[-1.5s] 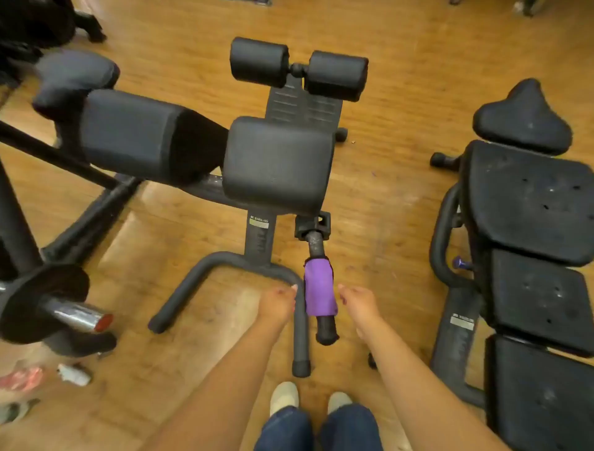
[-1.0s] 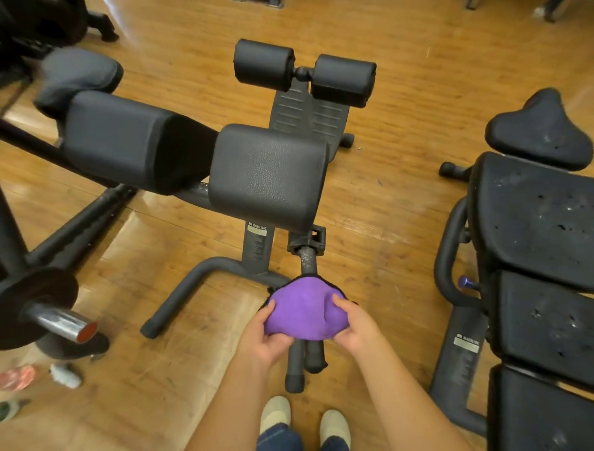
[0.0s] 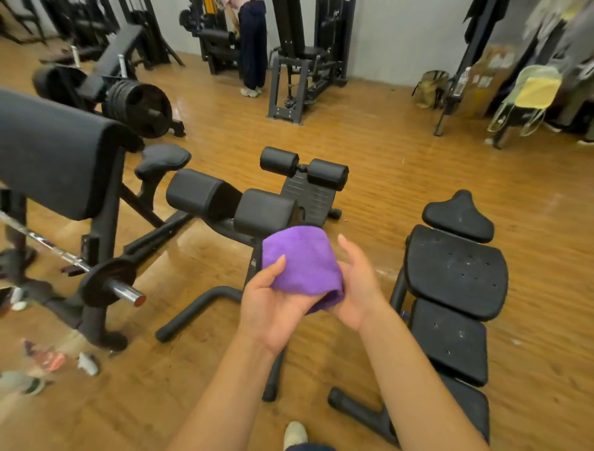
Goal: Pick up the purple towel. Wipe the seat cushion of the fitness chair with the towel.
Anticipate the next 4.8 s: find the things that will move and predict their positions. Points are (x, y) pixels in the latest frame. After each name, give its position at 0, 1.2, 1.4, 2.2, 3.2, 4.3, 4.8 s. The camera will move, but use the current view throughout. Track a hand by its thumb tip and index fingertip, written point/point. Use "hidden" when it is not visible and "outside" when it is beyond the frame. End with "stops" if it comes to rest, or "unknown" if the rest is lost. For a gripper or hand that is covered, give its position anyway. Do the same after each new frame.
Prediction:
purple towel with black trim: (303, 264) outside outside (498, 377) (466, 432) (457, 419) (451, 403)
left hand: (294, 259)/(318, 251) outside outside (490, 443)/(484, 443) (435, 441)/(411, 432) stops
right hand: (333, 236)/(300, 256) outside outside (491, 365)/(479, 368) (477, 449)/(459, 446) (473, 438)/(447, 432) (463, 419)/(441, 410)

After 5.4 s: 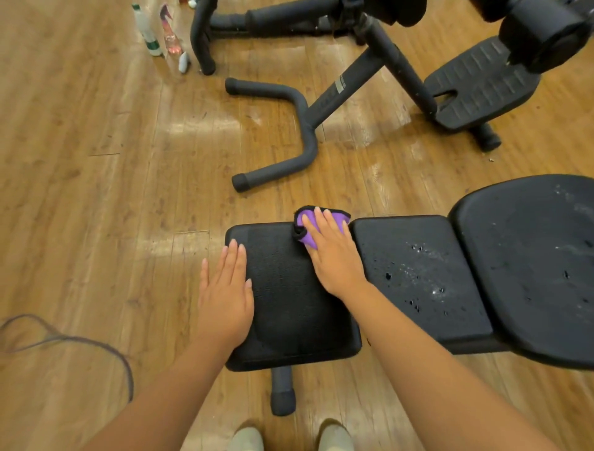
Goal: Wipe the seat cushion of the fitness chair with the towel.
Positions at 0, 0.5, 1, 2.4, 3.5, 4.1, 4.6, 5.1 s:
purple towel with black trim: (321, 228) (326, 281) (325, 274) (393, 290) (378, 270) (374, 244) (382, 291) (411, 297)
left hand: (245, 279)/(239, 245) (247, 276)/(239, 246) (259, 266)/(244, 246) (352, 286)/(336, 262) (339, 283)/(329, 256) stops
right hand: (310, 240)/(308, 212) (315, 301)/(310, 271) (315, 296)/(311, 263) (384, 320)/(369, 278) (360, 289)/(353, 269) (358, 257)/(352, 232) (374, 313)/(363, 283) (402, 319)/(390, 289)

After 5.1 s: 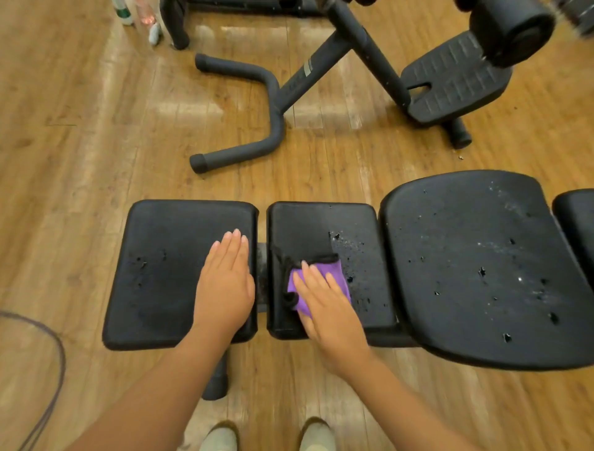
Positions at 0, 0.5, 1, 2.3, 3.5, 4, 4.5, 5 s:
purple towel with black trim: (316, 284) (330, 232) (333, 238) (368, 244) (368, 274) (364, 265) (361, 259) (357, 243)
left hand: (242, 267)/(238, 241) (243, 266)/(239, 241) (247, 264)/(239, 240) (299, 251)/(290, 229) stops
right hand: (302, 306)/(298, 275) (319, 245)/(309, 213) (320, 256)/(313, 230) (366, 265)/(356, 233) (354, 297)/(353, 267) (338, 272)/(346, 246) (341, 284)/(346, 251) (345, 258)/(346, 227)

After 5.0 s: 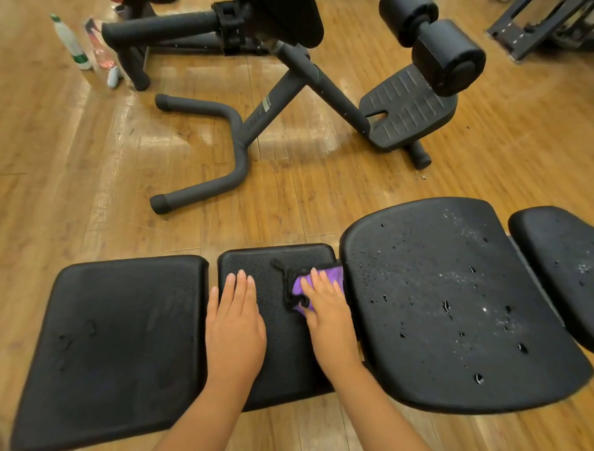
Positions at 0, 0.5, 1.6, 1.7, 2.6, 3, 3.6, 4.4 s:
purple towel with black trim: (315, 288) (305, 362) (299, 297) (310, 325) (318, 278) (369, 377) (367, 231) (396, 338)
left hand: (252, 307)/(243, 283) (247, 309)/(242, 282) (246, 307)/(241, 283) (247, 308)/(241, 282) (249, 309)/(243, 283) (330, 295)/(322, 275) (342, 295)/(335, 271) (338, 296)/(324, 277)
right hand: (304, 306)/(302, 273) (296, 374)/(279, 356) (286, 338)/(273, 302) (299, 374)/(281, 330) (324, 295)/(313, 263) (368, 379)/(366, 342) (366, 246)/(359, 216) (395, 353)/(378, 318)

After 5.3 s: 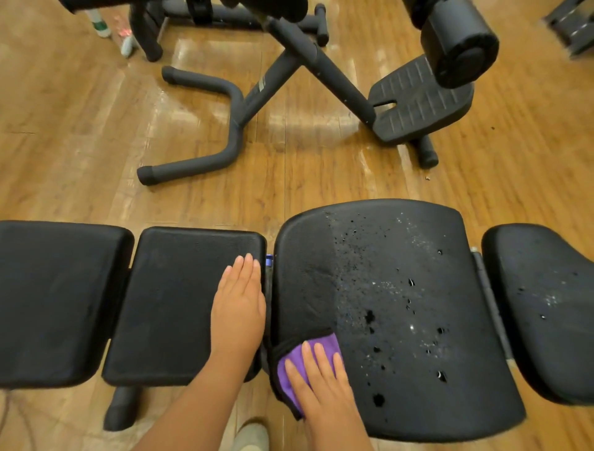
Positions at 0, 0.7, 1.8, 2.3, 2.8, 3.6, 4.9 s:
purple towel with black trim: (306, 369) (333, 205) (350, 362) (357, 210) (368, 261) (387, 332) (386, 318)
left hand: (254, 286)/(249, 267) (255, 286)/(250, 265) (257, 287)/(249, 266) (257, 289)/(249, 268) (256, 287)/(249, 266) (259, 286)/(251, 265) (333, 307)/(331, 280)
right hand: (302, 381)/(289, 356) (332, 218)/(319, 188) (343, 392)/(326, 347) (356, 228)/(344, 193) (369, 298)/(355, 253) (369, 334)/(374, 309) (391, 343)/(380, 305)

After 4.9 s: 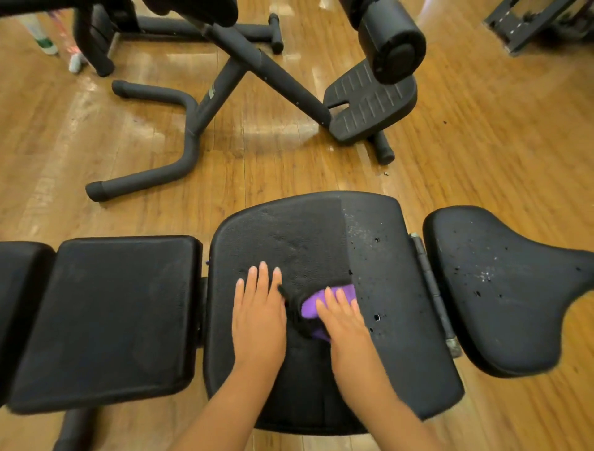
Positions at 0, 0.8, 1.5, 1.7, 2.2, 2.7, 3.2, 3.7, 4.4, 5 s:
purple towel with black trim: (326, 311) (335, 203) (358, 375) (366, 400) (360, 270) (358, 206) (414, 370) (403, 295) (382, 204) (391, 219)
left hand: (273, 305)/(270, 278) (294, 317)/(289, 294) (288, 323)/(289, 290) (289, 323)/(288, 291) (294, 314)/(290, 293) (293, 317)/(291, 289) (296, 323)/(287, 294) (351, 286)/(343, 268) (349, 278)/(345, 260) (306, 208)/(300, 186)
right hand: (333, 336)/(318, 298) (348, 214)/(332, 187) (354, 410)/(340, 373) (367, 426)/(352, 389) (376, 290)/(360, 243) (375, 225)/(357, 187) (414, 407)/(398, 352) (413, 310)/(409, 267) (395, 226)/(382, 190) (398, 240)/(395, 205)

